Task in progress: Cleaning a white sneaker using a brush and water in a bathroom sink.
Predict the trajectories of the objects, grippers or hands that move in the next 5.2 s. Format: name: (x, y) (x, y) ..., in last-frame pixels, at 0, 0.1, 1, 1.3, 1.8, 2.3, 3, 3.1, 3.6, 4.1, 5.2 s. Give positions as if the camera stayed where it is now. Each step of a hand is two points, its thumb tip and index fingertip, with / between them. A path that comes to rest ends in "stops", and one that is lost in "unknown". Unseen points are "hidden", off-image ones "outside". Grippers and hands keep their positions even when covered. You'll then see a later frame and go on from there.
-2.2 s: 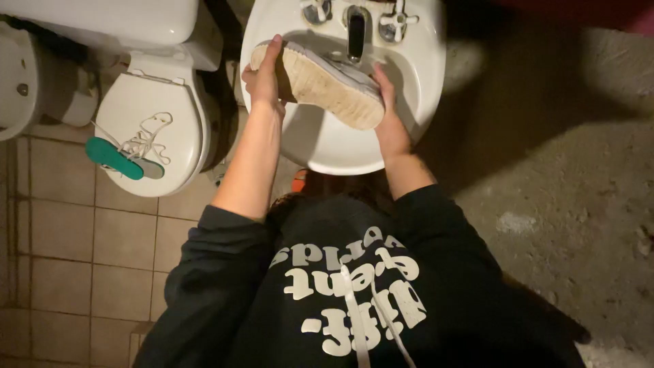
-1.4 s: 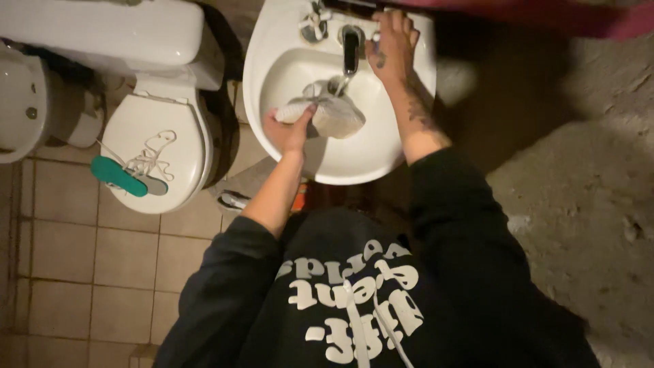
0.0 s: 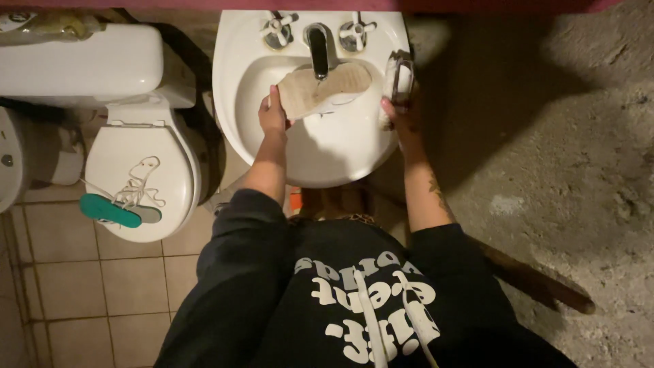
white sneaker: (322, 89) (319, 94) (325, 135) (321, 136) (326, 128) (325, 127) (324, 127) (327, 131) (320, 122) (323, 119) (319, 129)
dark brown scrub brush: (399, 82) (391, 90) (341, 124) (350, 119) (333, 134) (324, 132) (352, 109) (341, 112) (328, 123) (320, 137) (311, 119)
left hand: (274, 83)/(277, 94) (276, 97)/(273, 104) (292, 148)/(290, 148) (310, 153)/(290, 148) (307, 139)/(289, 137) (310, 141)/(290, 137) (314, 146)/(293, 137) (319, 143)/(296, 134) (283, 132)/(281, 132) (289, 119)/(284, 120) (298, 130)/(292, 123)
right hand: (380, 96)/(405, 83) (383, 90)/(407, 75) (333, 139)/(336, 107) (338, 137)/(357, 117) (328, 153)/(331, 119) (321, 153)/(322, 116) (347, 126)/(354, 93) (331, 126)/(338, 93) (320, 138)/(330, 108) (312, 159)/(315, 124) (309, 141)/(311, 105)

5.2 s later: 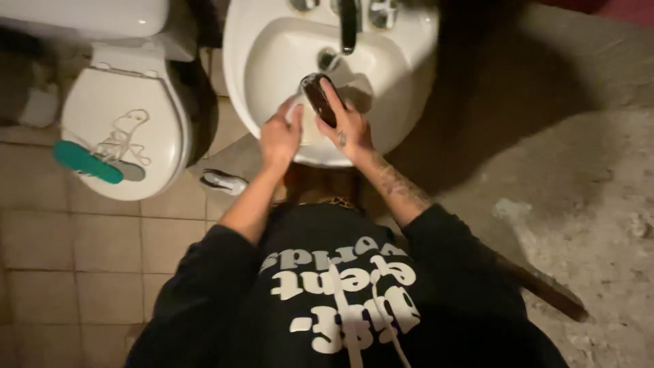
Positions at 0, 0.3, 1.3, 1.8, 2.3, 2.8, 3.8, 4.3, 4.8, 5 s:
white sneaker: (327, 110) (310, 109) (321, 105) (313, 109) (306, 110) (300, 112) (304, 111) (305, 113) (308, 108) (311, 108)
dark brown scrub brush: (319, 99) (326, 106) (365, 89) (356, 98) (341, 106) (333, 102) (335, 98) (331, 97) (348, 94) (354, 107)
left hand: (304, 109)/(298, 101) (299, 119)/(276, 107) (290, 122)/(269, 119) (288, 122)/(270, 119) (285, 123)/(266, 119) (281, 124)/(256, 121) (286, 126)/(266, 118) (291, 123)/(268, 114) (288, 121)/(267, 115) (287, 121)/(263, 114)
right hand: (315, 122)/(321, 83) (321, 119)/(336, 84) (355, 106)/(371, 74) (343, 112)/(361, 79) (334, 124)/(346, 96) (324, 115)/(340, 84) (321, 115)/(333, 79) (317, 110)/(331, 75) (336, 102)/(351, 71) (340, 118)/(360, 84)

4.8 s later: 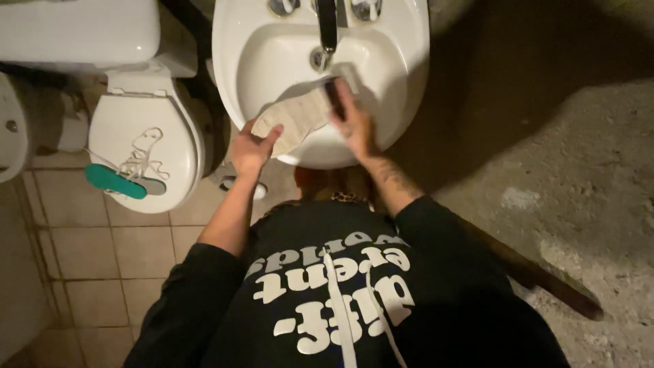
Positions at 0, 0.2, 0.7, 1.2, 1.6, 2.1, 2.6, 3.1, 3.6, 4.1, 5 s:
white sneaker: (300, 114) (304, 114) (299, 115) (297, 114) (299, 109) (299, 109) (300, 121) (333, 83) (330, 73) (329, 76) (304, 119)
dark brown scrub brush: (336, 98) (344, 111) (330, 99) (327, 99) (321, 109) (331, 102) (315, 116) (380, 94) (416, 110) (400, 110) (359, 112)
left hand: (281, 130)/(262, 125) (280, 129)/(258, 124) (283, 127)/(263, 120) (279, 125)/(264, 120) (280, 115)/(265, 113) (274, 113)/(267, 120) (273, 126)/(275, 141) (292, 95)/(303, 109) (289, 61)/(305, 82) (309, 80)/(276, 83) (286, 123)/(261, 122)
right hand: (325, 107)/(337, 74) (330, 122)/(348, 86) (316, 112)/(332, 77) (312, 118)/(326, 79) (312, 129)/(321, 94) (325, 116)/(336, 82) (309, 134)/(313, 101) (365, 107)/(397, 79) (397, 122)/(435, 102) (377, 121)/(401, 109) (343, 120)/(373, 86)

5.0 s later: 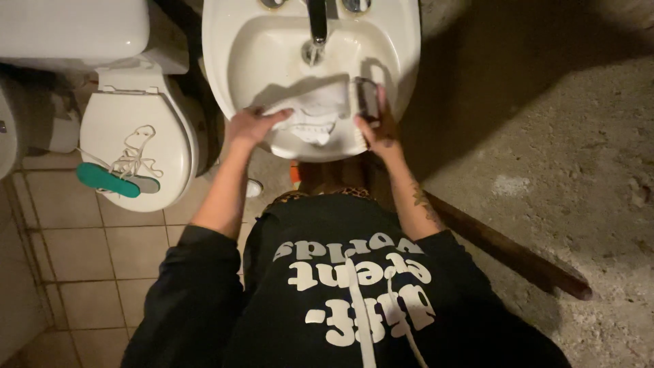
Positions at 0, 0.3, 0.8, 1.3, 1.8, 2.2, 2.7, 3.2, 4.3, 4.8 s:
white sneaker: (309, 109) (310, 117) (318, 115) (322, 96) (323, 95) (322, 98) (316, 108) (311, 105) (340, 56) (315, 85)
dark brown scrub brush: (365, 101) (327, 91) (308, 87) (299, 105) (299, 77) (299, 98) (318, 86) (307, 98) (413, 87) (321, 48)
left hand: (292, 113)/(265, 114) (299, 133)/(275, 116) (305, 129)/(295, 108) (300, 121)/(288, 108) (309, 118)/(302, 115) (297, 120)/(288, 119) (307, 127)/(296, 116) (296, 124)/(277, 114) (301, 70)/(303, 40) (315, 94)/(310, 67)
right hand: (349, 109)/(378, 76) (324, 113)/(335, 70) (312, 112)/(313, 64) (299, 129)/(298, 86) (295, 103)/(296, 55) (292, 121)/(289, 74) (310, 105)/(314, 66) (299, 120)/(304, 76) (406, 108)/(441, 69) (320, 76)/(335, 20)

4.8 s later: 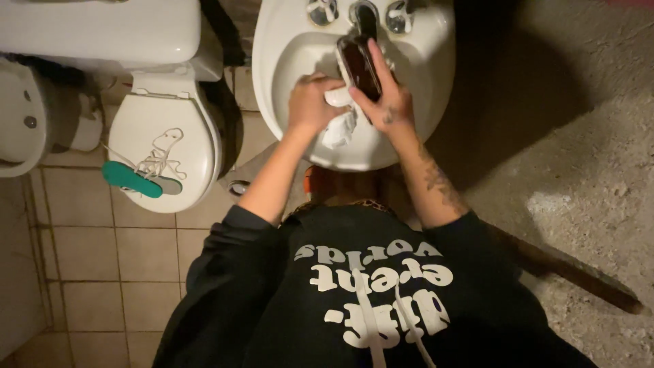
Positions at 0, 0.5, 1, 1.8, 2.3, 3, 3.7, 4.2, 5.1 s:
white sneaker: (345, 102) (354, 100) (358, 106) (338, 99) (354, 103) (351, 103) (333, 101) (330, 95) (342, 98)
dark brown scrub brush: (358, 68) (362, 89) (355, 76) (353, 91) (346, 85) (389, 99) (353, 105) (346, 100) (358, 98)
left hand: (345, 110)/(341, 85) (342, 103)/(342, 84) (350, 108)/(343, 100) (325, 101)/(308, 87) (346, 117)/(338, 98) (328, 139)/(342, 94) (346, 131)/(330, 117) (342, 121)/(328, 102) (358, 125)/(345, 108)
right hand: (353, 94)/(375, 43) (360, 116)/(369, 67) (350, 104)/(361, 54) (353, 118)/(354, 65) (350, 112)/(347, 61) (383, 121)/(404, 78) (339, 132)/(355, 83) (338, 127)/(341, 79) (358, 127)/(355, 76)

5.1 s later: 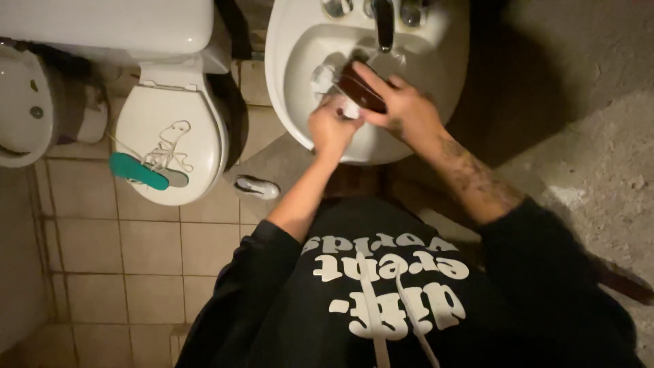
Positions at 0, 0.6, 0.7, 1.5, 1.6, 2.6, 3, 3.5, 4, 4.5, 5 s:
white sneaker: (345, 90) (344, 86) (347, 89) (341, 82) (341, 84) (338, 91) (342, 94) (330, 96) (339, 96) (332, 97) (366, 100)
dark brown scrub brush: (362, 89) (370, 86) (357, 77) (356, 90) (359, 88) (364, 93) (372, 94) (363, 107) (371, 114) (334, 97) (426, 102)
left hand: (362, 117)/(349, 100) (349, 113)/(336, 97) (363, 121)/(356, 102) (356, 101)/(340, 100) (363, 109)/(342, 104) (344, 114)/(326, 103) (343, 130)/(328, 114) (341, 129)/(326, 109) (341, 135)/(331, 120) (335, 135)/(330, 122) (340, 125)/(332, 99)
right hand: (362, 119)/(359, 66) (374, 115)/(370, 63) (358, 104)/(354, 53) (352, 112)/(353, 69) (357, 114)/(360, 69) (358, 124)/(358, 73) (364, 114)/(366, 68) (356, 132)/(361, 87) (371, 140)/(372, 98) (337, 118)/(331, 79) (412, 118)/(444, 89)

